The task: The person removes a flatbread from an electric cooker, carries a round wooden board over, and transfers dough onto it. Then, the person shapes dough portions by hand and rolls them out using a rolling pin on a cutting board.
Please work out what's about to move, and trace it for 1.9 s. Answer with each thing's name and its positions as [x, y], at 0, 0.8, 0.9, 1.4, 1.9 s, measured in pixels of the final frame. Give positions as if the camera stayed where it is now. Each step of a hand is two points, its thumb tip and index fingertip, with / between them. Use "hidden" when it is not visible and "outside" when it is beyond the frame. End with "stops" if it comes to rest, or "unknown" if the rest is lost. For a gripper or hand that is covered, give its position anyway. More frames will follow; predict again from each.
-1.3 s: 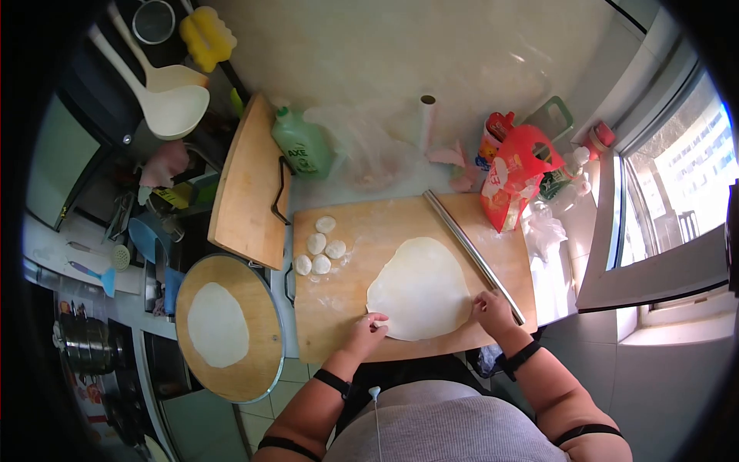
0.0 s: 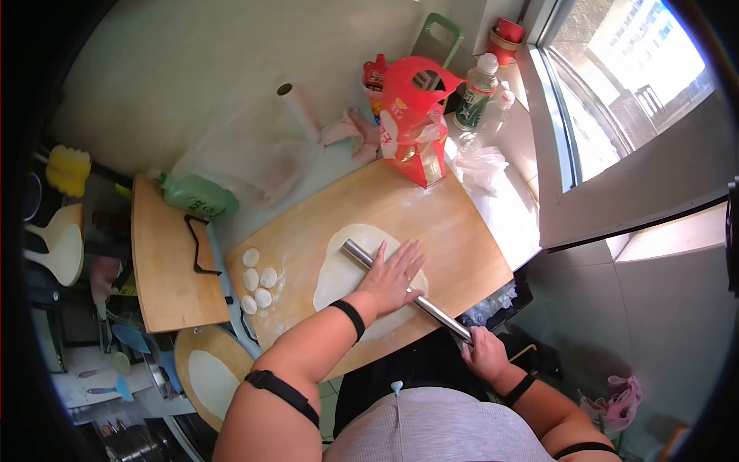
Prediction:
steel rolling pin: [411, 293] [402, 294] [395, 298] [359, 332] [388, 300]
left hand: [420, 291]/[422, 255] [444, 280]/[430, 241] [427, 283]/[411, 244] [336, 347]/[322, 314] [393, 304]/[381, 267]
right hand: [465, 346]/[471, 332] [453, 352]/[458, 339] [444, 359]/[449, 343] [430, 372]/[433, 364] [442, 360]/[448, 350]

